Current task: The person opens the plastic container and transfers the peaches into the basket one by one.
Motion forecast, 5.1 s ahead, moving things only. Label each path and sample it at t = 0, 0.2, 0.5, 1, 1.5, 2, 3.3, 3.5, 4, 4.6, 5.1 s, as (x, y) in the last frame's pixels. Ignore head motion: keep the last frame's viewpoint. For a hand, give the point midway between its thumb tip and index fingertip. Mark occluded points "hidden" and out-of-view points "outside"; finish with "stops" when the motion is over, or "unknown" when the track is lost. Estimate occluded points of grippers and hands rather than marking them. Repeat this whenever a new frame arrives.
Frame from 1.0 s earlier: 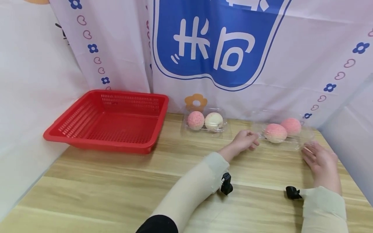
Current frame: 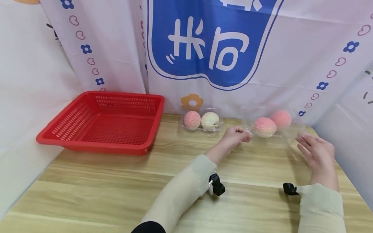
large clear plastic clamshell container: (272, 125) (270, 121) (264, 116) (249, 116) (232, 121) (217, 132) (204, 153) stops
pink and cream peach: (265, 127) (262, 123) (257, 120) (239, 122) (214, 129) (200, 140) (185, 159) (183, 160) (180, 160) stops
pink and cream peach: (281, 120) (279, 116) (273, 110) (257, 108) (238, 117) (223, 138) (208, 159) stops
left hand: (244, 134) (241, 130) (235, 128) (217, 132) (199, 141) (185, 152) (170, 167) (168, 168) (167, 167) (166, 164) (167, 163)
right hand: (296, 135) (296, 131) (294, 125) (281, 124) (261, 134) (247, 148) (231, 171) (230, 172) (229, 171) (229, 161) (204, 150)

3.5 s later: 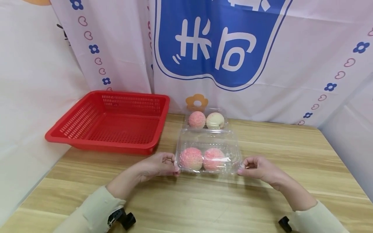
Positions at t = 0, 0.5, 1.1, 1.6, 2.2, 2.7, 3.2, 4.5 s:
left hand: (173, 168) (172, 167) (172, 164) (173, 162) stops
right hand: (236, 172) (235, 172) (235, 162) (210, 150) (182, 157) (184, 156) (180, 155) (181, 158)

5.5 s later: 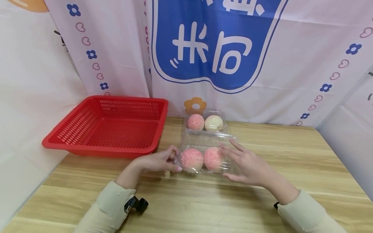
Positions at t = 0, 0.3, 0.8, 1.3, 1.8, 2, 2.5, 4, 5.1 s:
large clear plastic clamshell container: (209, 156) (209, 156) (208, 156) (209, 155) (208, 154) (209, 153) (209, 151) (209, 147) (211, 144)
right hand: (216, 162) (220, 162) (221, 162) (222, 161) (223, 155) (226, 151) (230, 144) (233, 118) (232, 123)

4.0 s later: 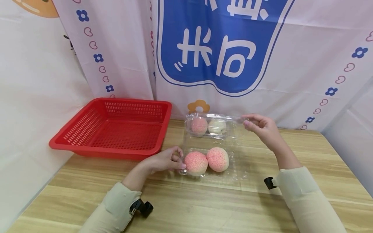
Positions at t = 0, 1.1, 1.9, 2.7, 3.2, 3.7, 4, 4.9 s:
left hand: (179, 162) (179, 162) (179, 162) (179, 161) (182, 151) (193, 154) (195, 158) (200, 162)
right hand: (237, 121) (236, 126) (240, 133) (235, 150) (234, 149) (233, 149) (234, 150) (235, 152)

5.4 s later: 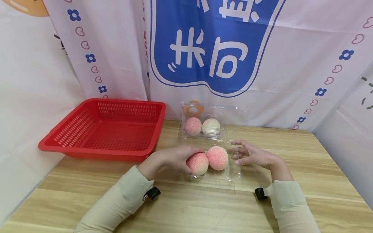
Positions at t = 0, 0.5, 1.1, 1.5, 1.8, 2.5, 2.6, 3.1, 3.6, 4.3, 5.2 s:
pink and cream peach: (198, 164) (196, 163) (190, 156) (179, 149) (170, 141) (153, 133) (150, 133) (142, 132) (139, 136) (141, 140) (141, 143)
left hand: (195, 164) (194, 163) (187, 156) (177, 149) (167, 142) (149, 133) (147, 132) (139, 131) (136, 136) (138, 139) (138, 144)

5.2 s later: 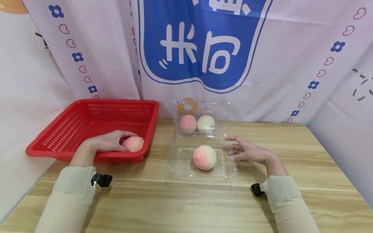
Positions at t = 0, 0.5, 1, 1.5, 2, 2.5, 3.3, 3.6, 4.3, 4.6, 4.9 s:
left hand: (131, 145) (132, 145) (130, 139) (131, 125) (152, 131) (179, 140) (200, 151) (201, 153) (202, 157) (200, 159) (197, 160)

